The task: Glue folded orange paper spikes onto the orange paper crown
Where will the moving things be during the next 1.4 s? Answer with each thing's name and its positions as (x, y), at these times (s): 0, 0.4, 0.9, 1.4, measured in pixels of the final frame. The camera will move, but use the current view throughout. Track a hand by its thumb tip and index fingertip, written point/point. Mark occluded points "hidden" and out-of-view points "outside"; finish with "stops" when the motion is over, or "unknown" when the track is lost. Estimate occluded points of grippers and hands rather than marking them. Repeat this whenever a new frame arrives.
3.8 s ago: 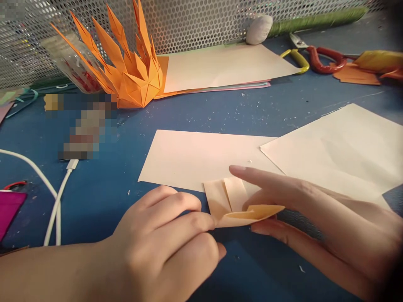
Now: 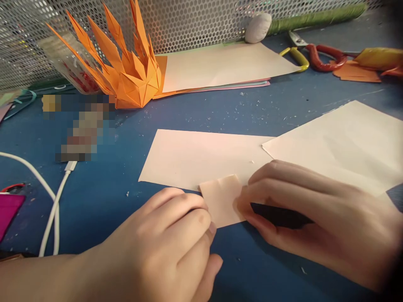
small folded pale orange paper: (223, 201) (226, 203) (236, 215) (227, 202)
left hand: (214, 241)/(211, 245) (209, 215)/(200, 215) (196, 213)/(199, 229) (207, 216)/(215, 227)
right hand: (251, 209)/(244, 209) (248, 204)/(239, 177) (274, 213)/(265, 231) (253, 227)/(244, 228)

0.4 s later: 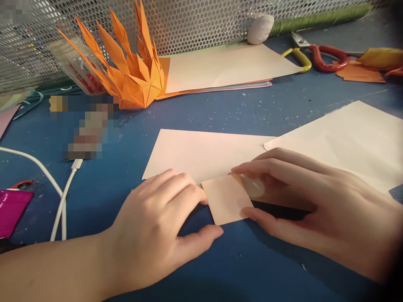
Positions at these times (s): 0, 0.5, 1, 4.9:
small folded pale orange paper: (227, 200) (236, 210) (227, 199) (247, 218)
left hand: (210, 211)/(201, 211) (197, 208)/(200, 223) (208, 212)/(215, 222) (204, 216)/(226, 206)
right hand: (248, 201)/(240, 175) (273, 208)/(264, 225) (253, 223)/(243, 223) unknown

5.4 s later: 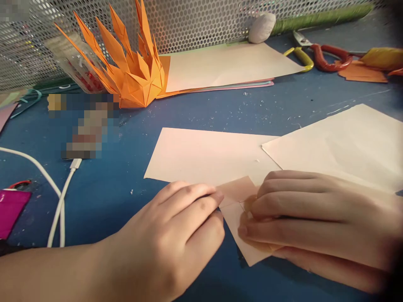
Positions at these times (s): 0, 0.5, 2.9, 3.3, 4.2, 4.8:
small folded pale orange paper: (246, 218) (238, 206) (232, 203) (233, 201) (234, 200) (238, 202)
large cream paper sheet: (343, 154) hidden (342, 170) (341, 169) (346, 169) (350, 168)
left hand: (201, 226)/(219, 222) (206, 240)/(233, 233) (210, 247)/(222, 232) (212, 246)/(231, 230) (212, 240)/(237, 231) (217, 230)/(245, 223)

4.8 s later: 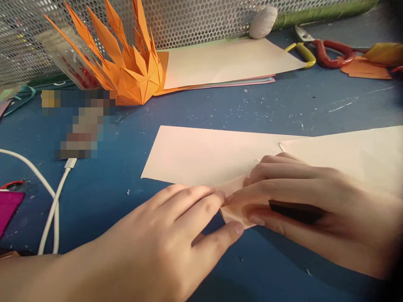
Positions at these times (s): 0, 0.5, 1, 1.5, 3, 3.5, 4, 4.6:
small folded pale orange paper: (238, 204) (236, 202) (239, 202) (238, 202) (242, 203) (242, 204) (247, 209) (249, 192)
large cream paper sheet: (359, 169) (358, 170) (362, 171) (362, 171) (389, 173) (389, 177) (399, 176) (391, 172)
left hand: (216, 235)/(245, 225) (215, 242)/(242, 226) (220, 249)/(243, 226) (221, 256)/(244, 229) (216, 256)/(241, 231) (216, 255)/(240, 234) (209, 253)/(228, 249) (214, 245)/(236, 212)
right hand: (252, 222)/(231, 213) (248, 217)/(233, 211) (246, 207)/(237, 198) (246, 208)/(243, 201) (259, 210)/(241, 201) (253, 215)/(229, 203) (253, 240)/(228, 202) (281, 183)/(277, 194)

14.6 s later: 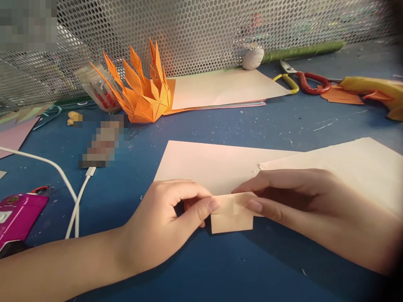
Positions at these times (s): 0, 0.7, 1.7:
large cream paper sheet: (340, 180) (345, 186) (341, 180)
left hand: (213, 196)/(209, 224) (209, 204)/(210, 223) (210, 206)/(207, 227)
right hand: (239, 207)/(235, 205) (240, 212)/(251, 223) (244, 210)/(239, 218)

